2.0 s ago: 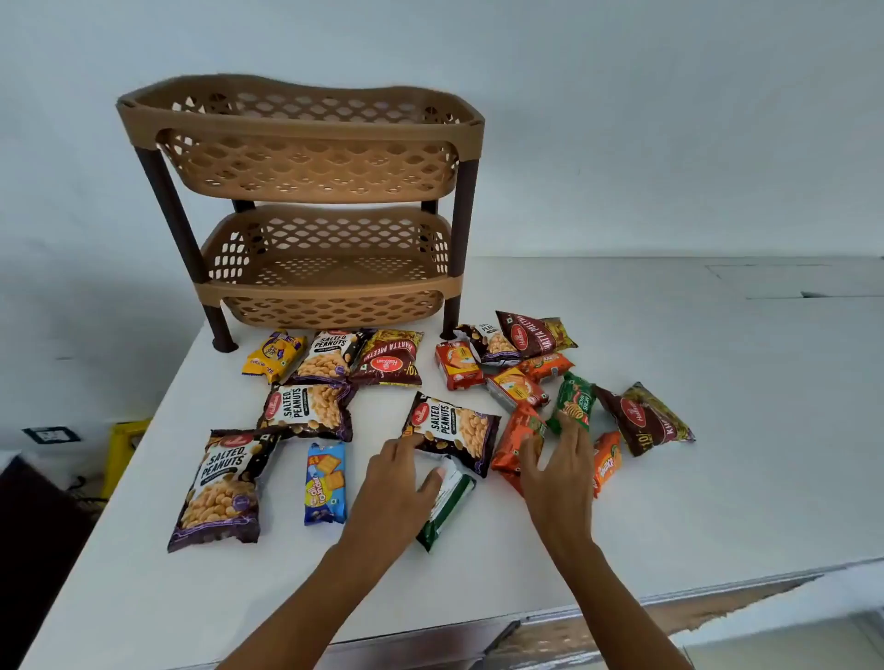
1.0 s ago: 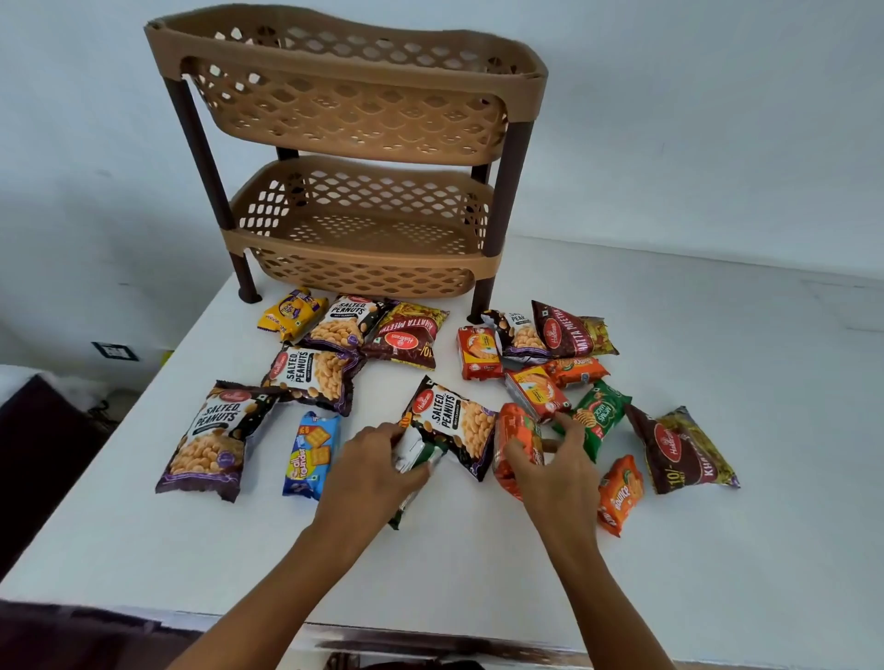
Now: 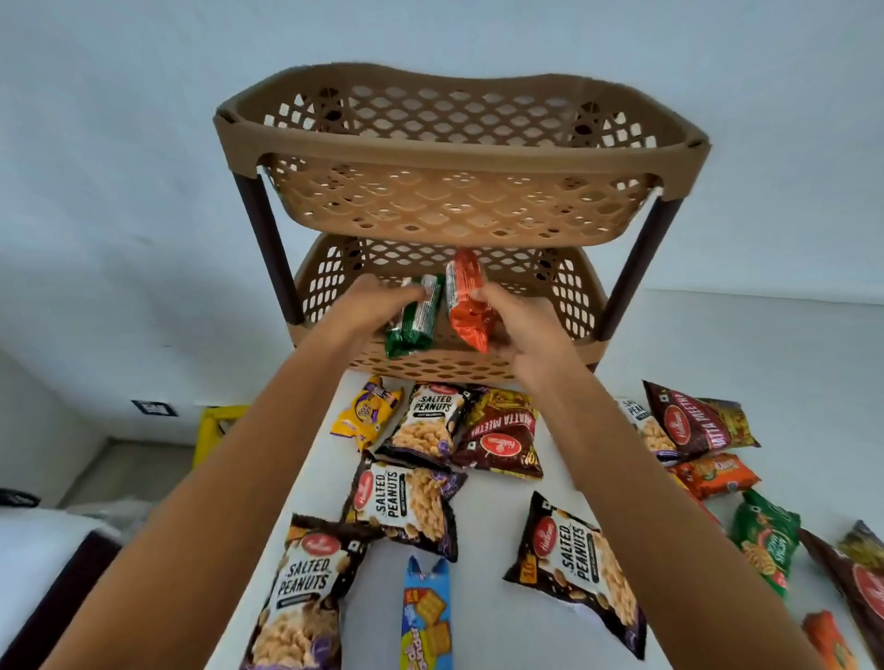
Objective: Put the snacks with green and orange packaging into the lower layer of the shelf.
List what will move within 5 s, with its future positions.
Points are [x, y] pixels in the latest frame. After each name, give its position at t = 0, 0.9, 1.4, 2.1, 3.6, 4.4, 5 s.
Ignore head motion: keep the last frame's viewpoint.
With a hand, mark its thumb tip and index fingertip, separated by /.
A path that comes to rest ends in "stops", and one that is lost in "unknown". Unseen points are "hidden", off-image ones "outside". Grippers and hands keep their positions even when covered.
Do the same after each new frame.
green and white biscuit pack: [414, 318] [374, 332] [374, 324] [366, 321] [366, 321] [366, 321] [373, 330]
orange biscuit pack: [467, 300] [427, 323] [433, 323] stops
green cookie pack: [764, 540] [764, 540] [764, 540] [764, 540] [665, 411] [496, 321] [483, 323]
orange biscuit pack: [830, 641] [830, 641] [830, 641] [830, 641] [728, 470] [520, 318] hidden
left hand: [430, 290]/[414, 297] [394, 321]/[361, 311] [381, 296]/[364, 288] [594, 447]/[601, 443] [679, 392]/[620, 351] [495, 321]/[480, 317] [395, 303]/[381, 291]
right hand: [466, 297]/[474, 297] [407, 330]/[440, 316] [431, 321]/[455, 314] [639, 458]/[631, 439] [736, 465]/[767, 434] [520, 311]/[535, 297] [504, 311]/[518, 301]

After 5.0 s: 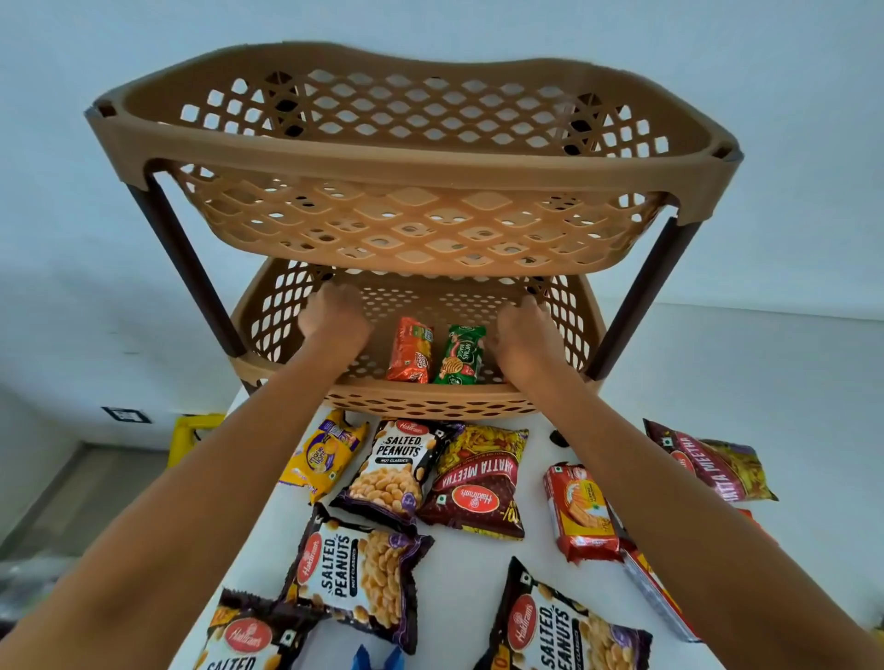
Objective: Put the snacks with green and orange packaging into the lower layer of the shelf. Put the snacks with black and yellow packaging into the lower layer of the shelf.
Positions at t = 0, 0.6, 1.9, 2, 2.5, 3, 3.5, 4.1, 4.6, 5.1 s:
black salted peanuts packet: [394, 468] [394, 468] [394, 468] [394, 468] [398, 458] [405, 424] [390, 296] [362, 292] [363, 310] [358, 300]
brown and yellow snack packet: [477, 479] [477, 479] [477, 479] [477, 479] [481, 480] [518, 426] [467, 305] [426, 292] [406, 301] [396, 298]
left hand: [363, 324]/[348, 308] [385, 338]/[327, 318] [433, 451]/[435, 436] [439, 464]/[428, 429] [407, 481]/[401, 418] [432, 431]/[423, 360] [405, 289]/[374, 253] [343, 295]/[363, 265] [372, 293]/[378, 274] [346, 283]/[346, 274]
right hand: [487, 336]/[504, 324] [456, 346]/[476, 337] [471, 465]/[496, 442] [457, 474]/[504, 447] [482, 494]/[502, 444] [514, 428]/[527, 380] [469, 290]/[489, 268] [451, 295]/[443, 279] [403, 303]/[409, 275] [397, 287]/[407, 278]

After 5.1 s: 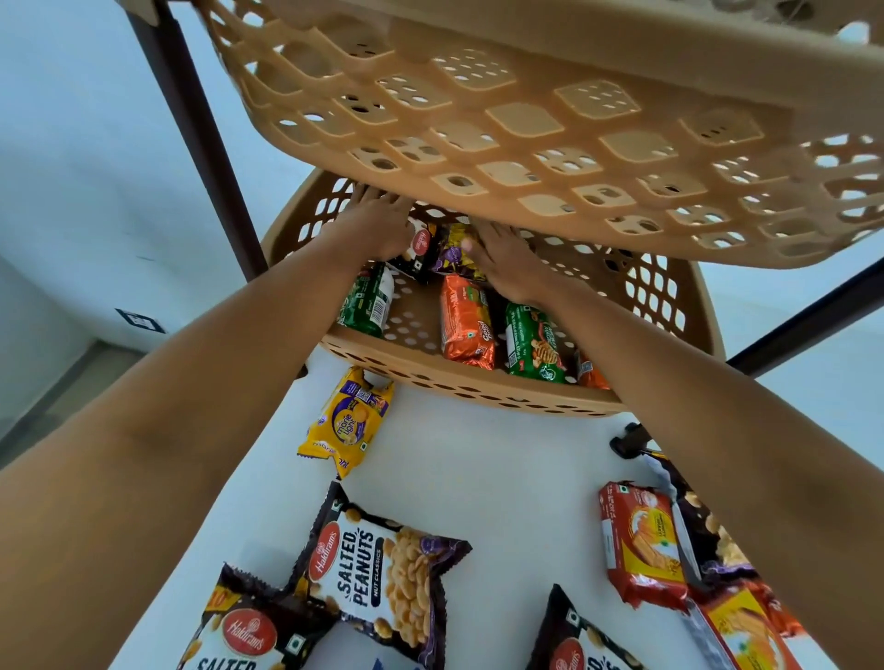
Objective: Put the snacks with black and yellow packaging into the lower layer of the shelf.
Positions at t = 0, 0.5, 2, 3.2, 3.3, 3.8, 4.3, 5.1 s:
black salted peanuts packet: [412, 244] [387, 231] stops
brown and yellow snack packet: [457, 249] [492, 256] [492, 256] [512, 253] [505, 254] [487, 249] [479, 248] [479, 248]
brown and yellow snack packet: [807, 521] [807, 521] [786, 509] [568, 267] [562, 271] [553, 271] [566, 269] [579, 275]
red and yellow biscuit pack: [644, 543] [644, 543] [644, 543] [644, 543] [644, 543] [644, 543] [644, 543] [594, 519]
left hand: [402, 221]/[400, 210] [461, 256]/[477, 242] [477, 294]/[480, 280] [524, 275]/[523, 245] [521, 273]/[522, 245] [525, 258]/[518, 227] [528, 263]/[524, 256] [436, 300]/[432, 282]
right hand: [464, 237]/[473, 227] [564, 293]/[541, 253] [824, 543]/[854, 532] [587, 261]/[594, 230] [565, 283]/[586, 237] [543, 248]/[562, 235] [579, 224]/[572, 210] [575, 531]/[622, 475]

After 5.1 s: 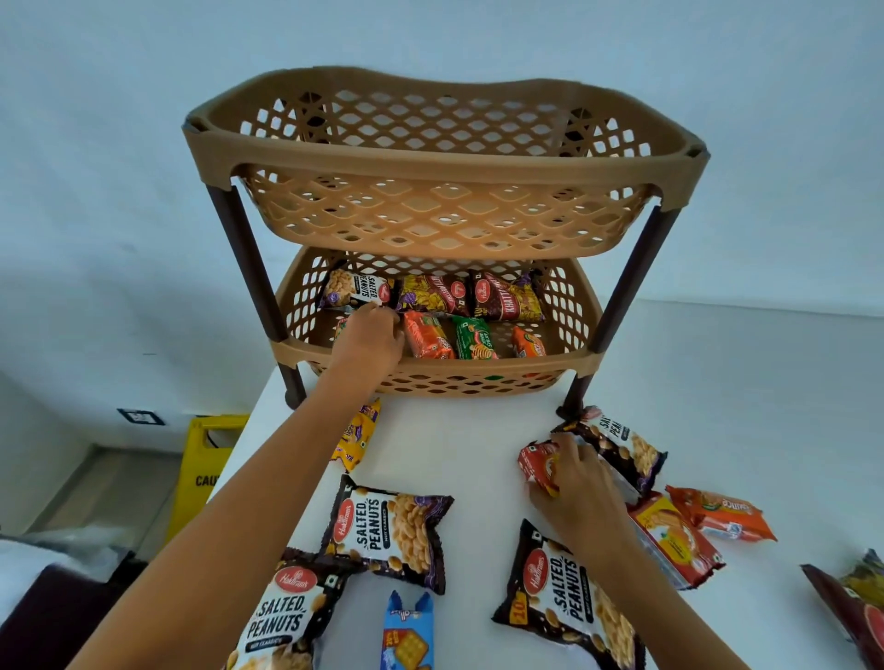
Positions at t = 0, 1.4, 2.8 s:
red and yellow biscuit pack: [541, 466] [407, 352] [408, 335]
black salted peanuts packet: [569, 597] [569, 597] [550, 562]
left hand: [399, 326]/[395, 316] [363, 319]/[352, 295] [405, 542]/[409, 479]
right hand: [529, 476]/[557, 430] [388, 332]/[423, 316] [563, 649]/[563, 549]

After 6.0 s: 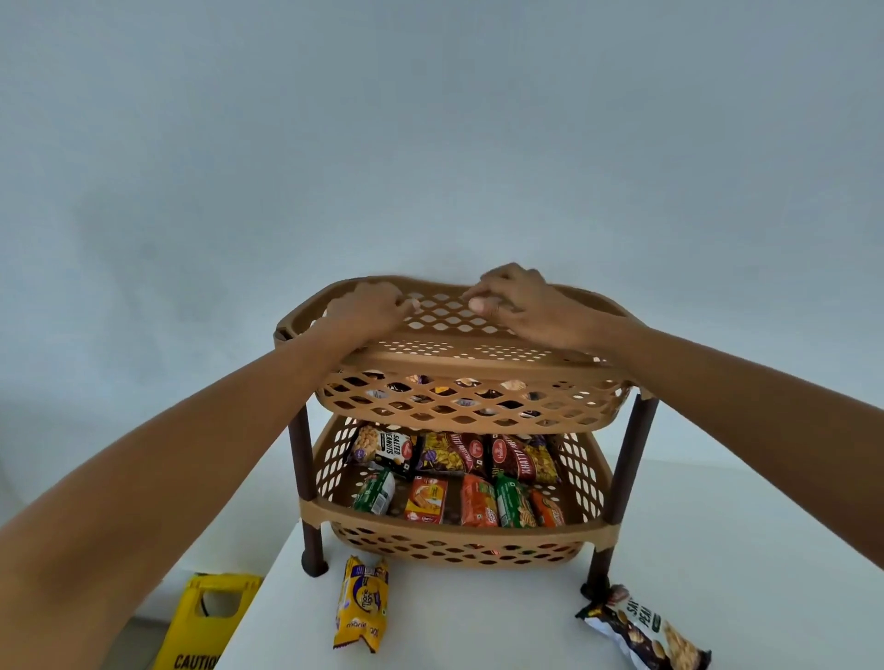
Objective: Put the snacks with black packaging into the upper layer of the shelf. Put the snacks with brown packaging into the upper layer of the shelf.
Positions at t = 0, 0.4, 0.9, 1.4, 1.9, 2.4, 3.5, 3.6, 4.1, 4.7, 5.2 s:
black salted peanuts packet: [646, 631] [646, 631] [609, 624] [612, 586] [598, 299] [534, 343] hidden hidden hidden hidden hidden
left hand: [420, 303]/[408, 306] [450, 328]/[472, 303] [474, 386]/[481, 339] [474, 372]/[487, 341] [528, 333]/[491, 344] [467, 356]/[435, 367] [492, 293]/[477, 291] [498, 311]/[491, 301] [615, 579]/[617, 538] [631, 500]/[600, 405] [577, 485]/[558, 415]
right hand: [469, 305]/[462, 295] [602, 340]/[573, 330] [613, 641]/[612, 593] [622, 641]/[610, 573] [620, 326]/[592, 259] [533, 360]/[500, 325] [528, 296]/[526, 305] [563, 289]/[555, 299] [802, 649]/[780, 618] outside outside

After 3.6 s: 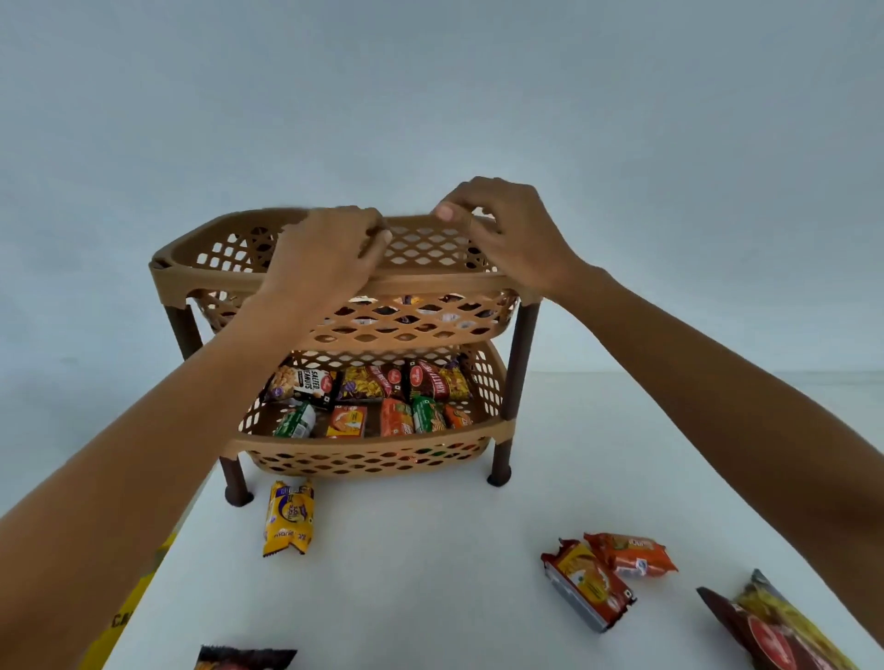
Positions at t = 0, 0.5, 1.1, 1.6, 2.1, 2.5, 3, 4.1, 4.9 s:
brown and yellow snack packet: [773, 630] [773, 630] [773, 630] [749, 644] [655, 526] [517, 261] [423, 225] [430, 274] [432, 267]
left hand: [387, 228]/[383, 221] [492, 446]/[497, 417] [506, 385]/[479, 307] [465, 381]/[448, 323] [398, 326]/[382, 269] [311, 299]/[306, 262] [292, 286]/[308, 268] [296, 296]/[308, 271] [401, 491]/[422, 471]
right hand: [442, 202]/[441, 215] [625, 474]/[613, 457] [746, 636]/[738, 621] [732, 626]/[779, 607] [661, 502]/[665, 471] [539, 244]/[537, 212] [433, 213]/[410, 204] [441, 279]/[408, 255] [560, 352]/[529, 349]

